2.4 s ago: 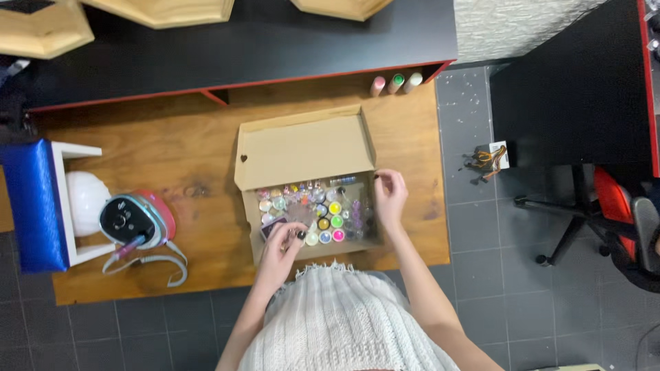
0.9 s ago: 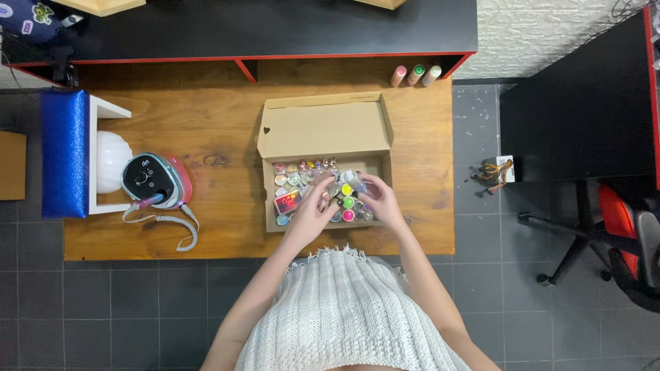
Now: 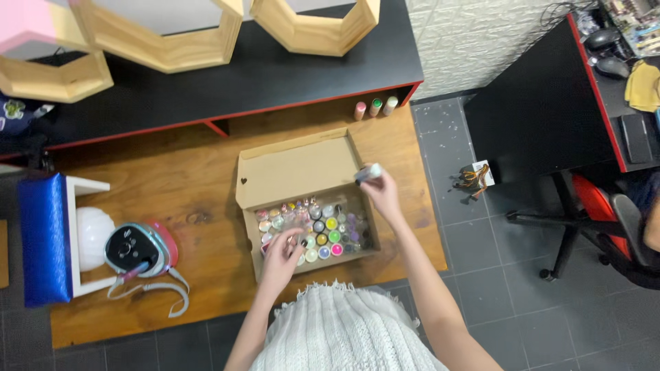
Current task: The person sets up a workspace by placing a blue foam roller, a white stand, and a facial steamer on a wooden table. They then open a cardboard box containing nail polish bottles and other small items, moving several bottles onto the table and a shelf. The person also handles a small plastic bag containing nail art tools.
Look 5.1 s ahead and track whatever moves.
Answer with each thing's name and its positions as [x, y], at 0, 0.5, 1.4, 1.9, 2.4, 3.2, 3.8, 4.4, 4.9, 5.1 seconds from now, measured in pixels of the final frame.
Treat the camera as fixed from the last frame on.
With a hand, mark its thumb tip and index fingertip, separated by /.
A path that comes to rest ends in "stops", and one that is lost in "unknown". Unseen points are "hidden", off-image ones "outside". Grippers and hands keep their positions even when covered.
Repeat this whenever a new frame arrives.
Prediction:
white-capped patterned tube: [368, 173] [407, 118] [402, 112] stops
ring of multicolored nail swatch sticks: [297, 223] [290, 228] [295, 222] [303, 218] [297, 229] [201, 355] outside [12, 359] outside outside
ring of clear nail swatch sticks with orange tip: [294, 228] [286, 233] [293, 226] [300, 223] [293, 232] [185, 343] outside outside outside outside
left hand: [301, 248]/[301, 232] [292, 251]/[293, 237] [302, 244]/[299, 230] [296, 247]/[296, 236] [302, 256]/[301, 238] [192, 364]/[186, 356] outside outside outside outside
right hand: [359, 184]/[366, 168] [398, 121]/[408, 112] [394, 120]/[404, 107] [383, 149]/[390, 143] [318, 242]/[308, 234] [211, 355]/[209, 354] outside [22, 344]/[21, 342] outside outside

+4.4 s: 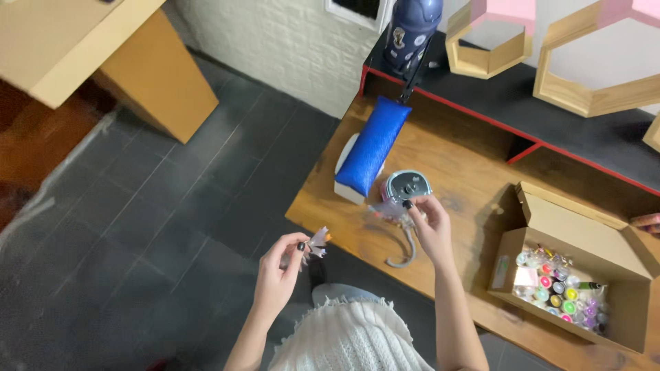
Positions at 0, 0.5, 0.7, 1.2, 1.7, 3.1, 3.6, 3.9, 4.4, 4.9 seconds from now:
ring of multicolored nail swatch sticks: [389, 210] [323, 143] [295, 126] [274, 107] [313, 73] outside outside outside [411, 6] [409, 36]
ring of clear nail swatch sticks with orange tip: [317, 242] [248, 165] [220, 151] [217, 122] [294, 88] [349, 29] [359, 33] [382, 54] hidden hidden
left hand: [301, 246]/[308, 241] [232, 168]/[238, 161] [212, 140]/[218, 138] [221, 107]/[229, 102] [292, 80]/[303, 80] [348, 23]/[354, 28] [360, 30]/[366, 35] [386, 50]/[403, 55] [409, 59]/[412, 70] [412, 69]/[407, 77]
right hand: [408, 206]/[411, 205] [348, 151]/[352, 149] [329, 141]/[331, 138] [321, 133]/[322, 127] [351, 102]/[358, 94] [405, 43]/[407, 46] [407, 44]/[411, 43] [415, 35]/[419, 35] [413, 15]/[427, 17] [413, 64]/[429, 74]

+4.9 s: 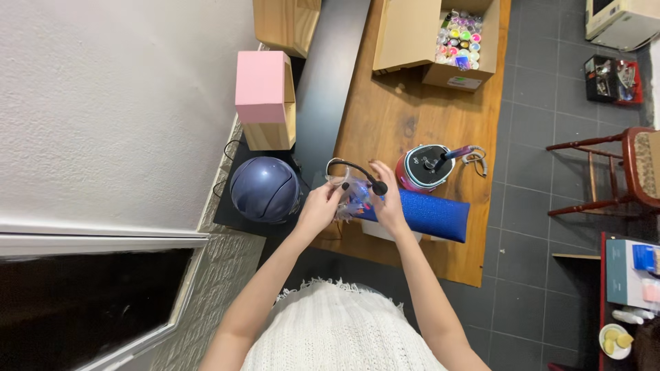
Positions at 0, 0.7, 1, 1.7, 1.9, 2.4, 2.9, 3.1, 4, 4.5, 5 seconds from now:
ring of multicolored nail swatch sticks: [354, 196] [352, 194] [354, 199] [349, 207] [347, 211] [340, 217] [332, 213] stops
ring of clear nail swatch sticks with orange tip: hidden hidden hidden [330, 235] [335, 232] [323, 233] [331, 240] [340, 238] [367, 242] [373, 229] [358, 212]
left hand: [343, 188]/[340, 194] [338, 190]/[342, 185] [341, 189]/[342, 190] [331, 214]/[318, 198] [326, 226]/[320, 212] [323, 241]/[320, 227] [325, 245]/[324, 227] [330, 252]/[336, 231] [384, 231]/[395, 209] [390, 209]/[393, 194] [374, 193]/[370, 181]
right hand: [365, 186]/[371, 166] [355, 180]/[347, 174] [355, 190]/[348, 187] [350, 191]/[343, 190] [348, 198]/[340, 194] [339, 209]/[337, 205] [340, 220]/[345, 207] [352, 232]/[353, 211] [351, 243]/[378, 209] [359, 222]/[384, 202] [343, 210]/[353, 190]

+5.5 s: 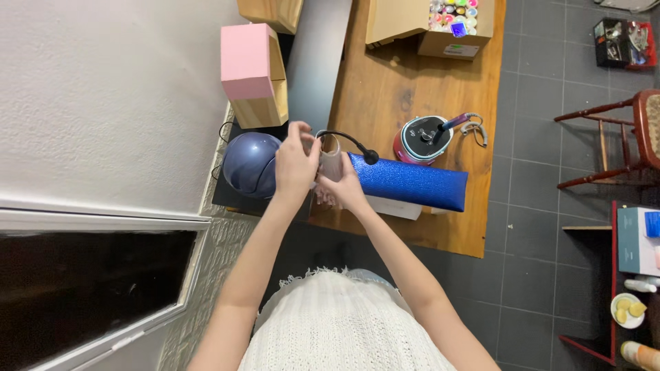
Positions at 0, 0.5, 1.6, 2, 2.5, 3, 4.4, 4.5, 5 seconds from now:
ring of clear nail swatch sticks with orange tip: [329, 168] [332, 180] [337, 190] stops
left hand: [319, 141]/[309, 131] [328, 172]/[327, 171] [328, 210]/[322, 191] [324, 228]/[327, 212] [342, 269]/[351, 270] [410, 276]/[414, 277] [539, 165]/[538, 163] [539, 148]/[539, 145] [506, 85]/[495, 82]
right hand: [319, 178]/[328, 155] [327, 193]/[335, 164] [349, 198]/[350, 184] [371, 217]/[373, 205] [413, 292]/[413, 282] [472, 360]/[474, 353] outside/[658, 167] [654, 145]/[646, 143] [561, 18]/[554, 18]

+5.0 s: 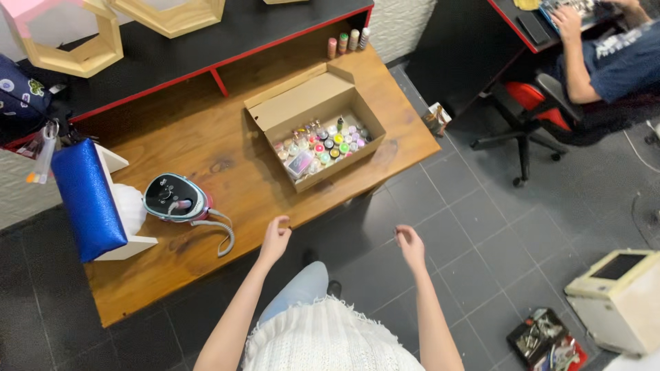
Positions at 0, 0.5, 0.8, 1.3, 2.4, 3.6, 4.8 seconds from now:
small holographic rectangular case: [300, 164] [300, 164] [300, 164] [300, 164] [269, 174] [357, 69] [359, 74]
open cardboard box of nail supplies: [318, 130] [318, 130] [318, 130] [309, 125] [285, 124] stops
left hand: [288, 230]/[288, 220] [294, 168]/[278, 156] [289, 166]/[277, 147] [277, 166]/[265, 149] [266, 185]/[263, 167] [317, 139]/[310, 126] [313, 159]/[308, 151]
right hand: [400, 235]/[398, 230] [375, 138]/[371, 132] [370, 125]/[367, 116] [358, 126]/[353, 120] [336, 123]/[330, 118] [367, 67]/[369, 64] [367, 71]/[371, 69]

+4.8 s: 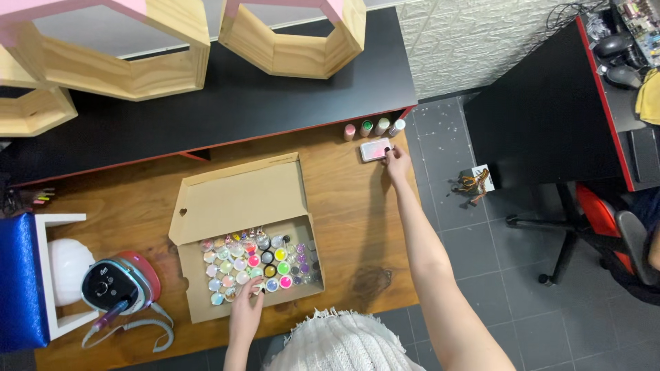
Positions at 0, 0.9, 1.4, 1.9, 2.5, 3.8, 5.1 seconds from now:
small green bottle with black cap: [286, 240] [286, 240] [278, 239] [272, 249] [280, 256] [349, 146] [343, 158]
left hand: [260, 294]/[260, 279] [214, 301]/[213, 291] [215, 298]/[216, 287] [222, 284]/[228, 273] [270, 257]/[275, 250] [254, 269]/[255, 260] [232, 252]/[225, 240]
right hand: [387, 148]/[393, 144] [289, 259]/[286, 248] [279, 248]/[272, 238] [276, 258]/[266, 252] [276, 275]/[270, 257] [349, 152]/[351, 142] [270, 245]/[269, 232]

